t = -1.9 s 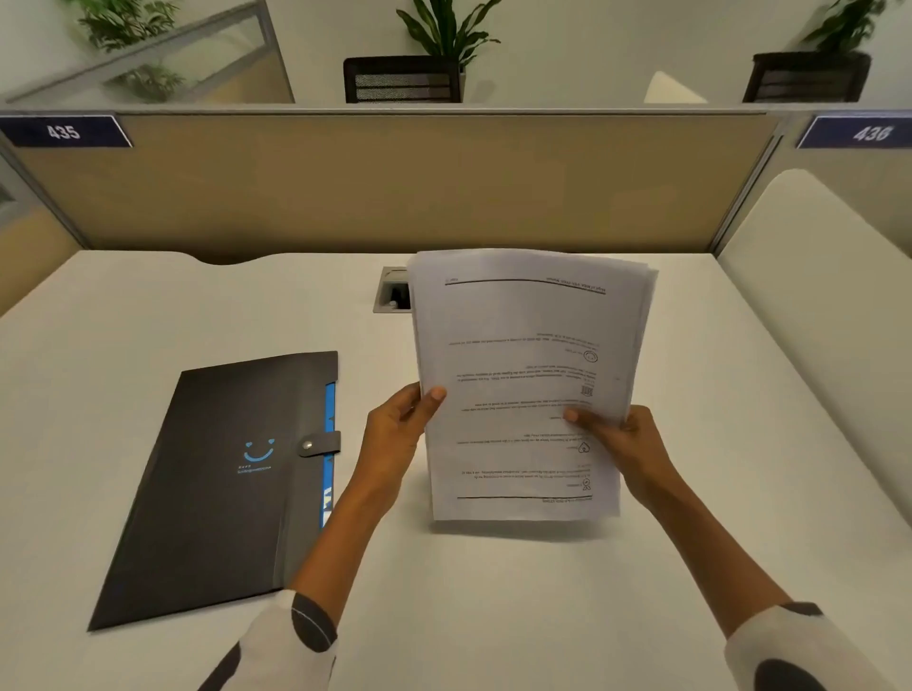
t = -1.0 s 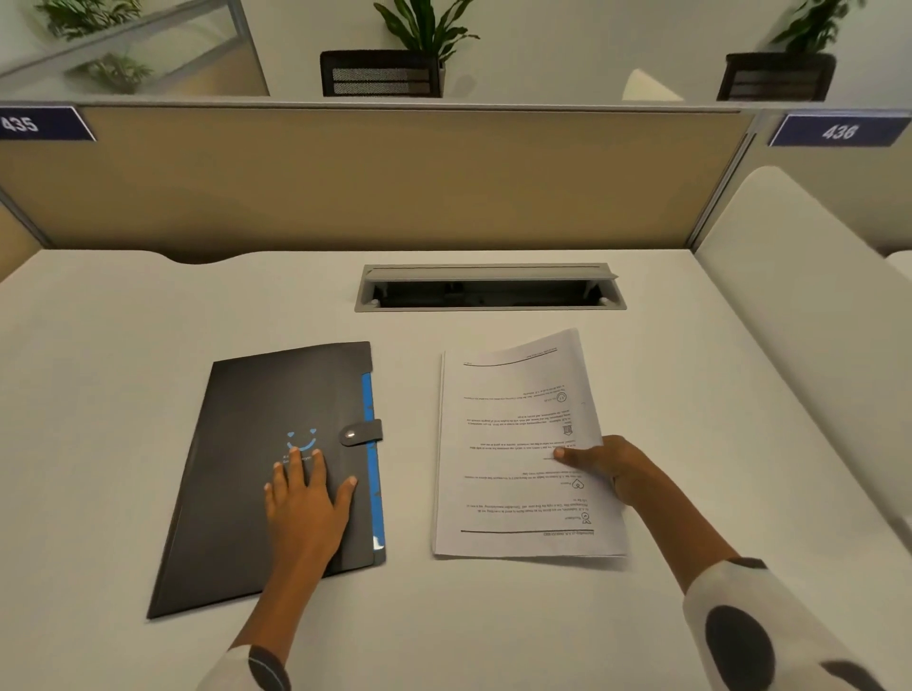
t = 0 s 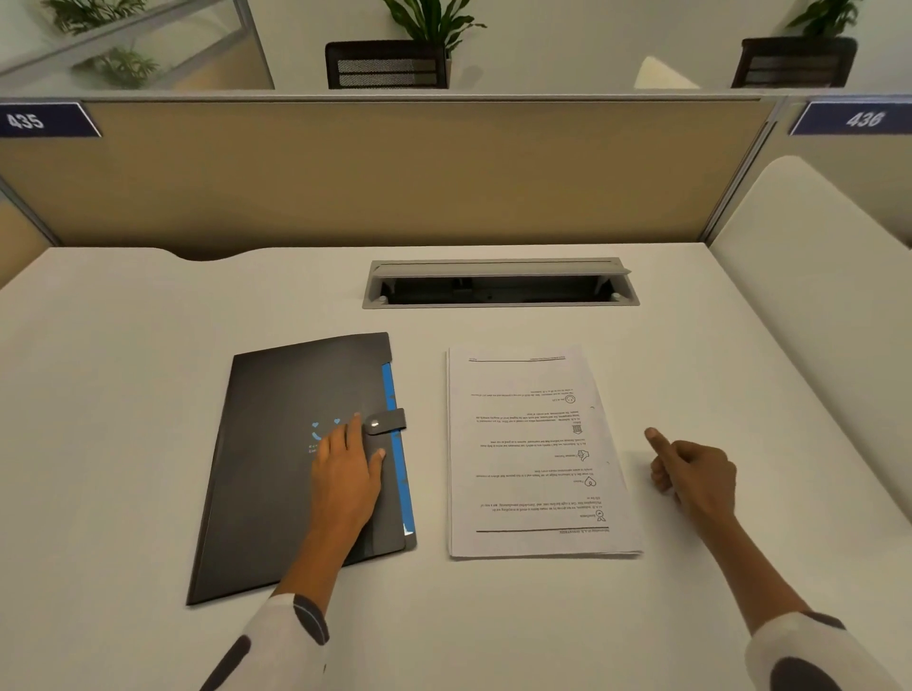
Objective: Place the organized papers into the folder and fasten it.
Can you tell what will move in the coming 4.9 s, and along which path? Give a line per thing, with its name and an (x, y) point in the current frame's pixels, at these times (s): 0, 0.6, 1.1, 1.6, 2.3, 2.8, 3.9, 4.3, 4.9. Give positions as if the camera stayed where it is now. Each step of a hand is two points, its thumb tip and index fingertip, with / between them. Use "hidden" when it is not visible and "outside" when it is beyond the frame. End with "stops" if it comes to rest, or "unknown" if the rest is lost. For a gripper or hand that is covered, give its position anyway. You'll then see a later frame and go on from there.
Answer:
stack of printed papers: (534, 449) (534, 449) (534, 449) (534, 449) (534, 449) (534, 449) (534, 449) (557, 444) (570, 377)
black smiley-face folder: (308, 460) (319, 457) (323, 457) stops
left hand: (380, 445)/(350, 416) (396, 440)/(381, 427) (397, 455)/(365, 406) (396, 457)/(364, 405) (412, 465)/(366, 406) (404, 484)/(360, 445) (405, 497)/(479, 451) (412, 496)/(479, 452) (367, 441)/(372, 397)
right hand: (654, 430)/(654, 476) (461, 432)/(458, 405) (399, 449)/(391, 424) (401, 454)/(402, 438) (403, 427)/(411, 444) (428, 440)/(427, 428) (588, 445)/(631, 452) (601, 426)/(621, 443) (626, 401)/(616, 400)

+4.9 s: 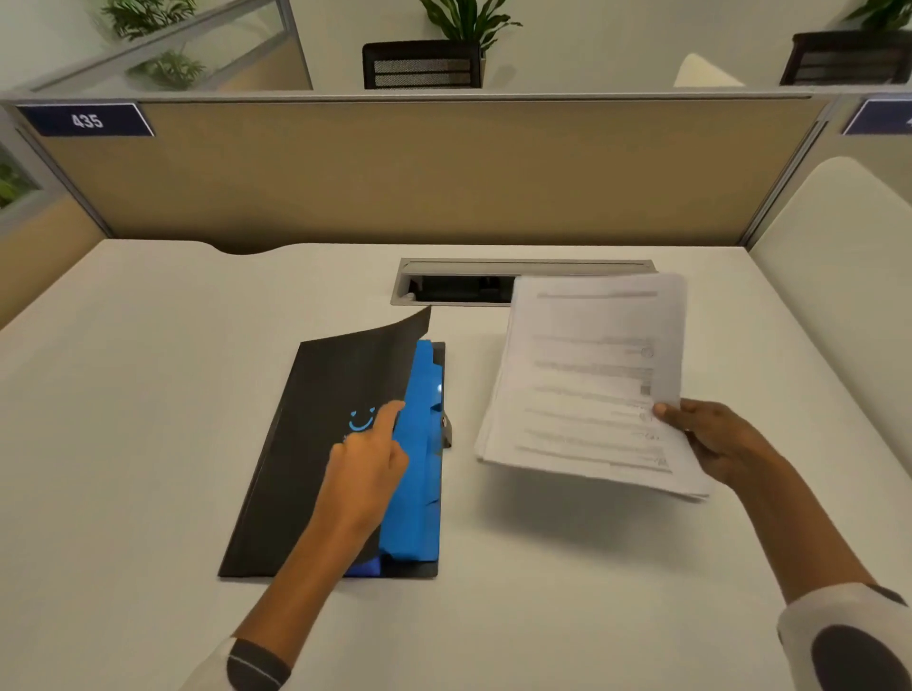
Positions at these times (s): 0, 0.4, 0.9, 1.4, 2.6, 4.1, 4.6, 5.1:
stack of printed papers: (593, 382) (543, 319) (524, 332) (492, 414) (584, 512) hidden hidden hidden
black smiley-face folder: (349, 453) (351, 443) (358, 442) (390, 435) (484, 452) (481, 453) (478, 454) (474, 450)
left hand: (388, 437)/(394, 395) (351, 414)/(359, 379) (366, 411)/(373, 374) (443, 410)/(438, 380) (521, 478)/(507, 438) (437, 474)/(406, 459) (424, 479)/(402, 461) (462, 503)/(433, 455)
right hand: (651, 409)/(640, 407) (599, 344)/(591, 340) (586, 346)/(580, 345) (531, 410)/(526, 414) (592, 430)/(599, 411) (583, 526)/(573, 520) (571, 495)/(560, 511) (552, 443)/(545, 415)

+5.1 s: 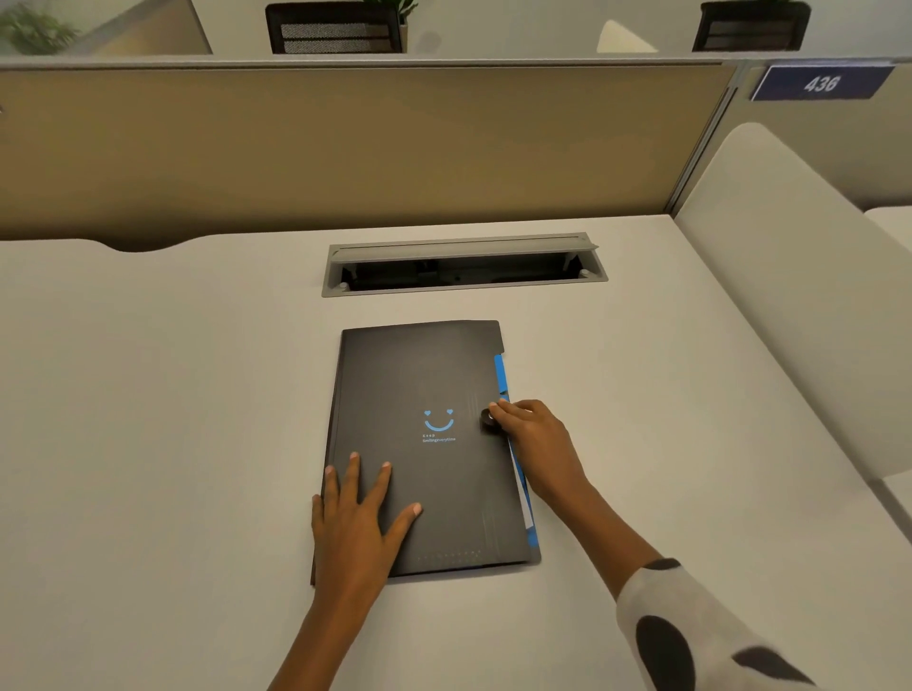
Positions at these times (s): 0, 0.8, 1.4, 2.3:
black smiley-face folder: (425, 445) (423, 448) (322, 476) (242, 317)
left hand: (414, 506)/(382, 455) (414, 508)/(388, 462) (294, 554)/(266, 495) (208, 373)/(171, 347)
right hand: (504, 427)/(495, 399) (503, 443)/(496, 399) (375, 561)/(381, 473) (290, 385)/(280, 349)

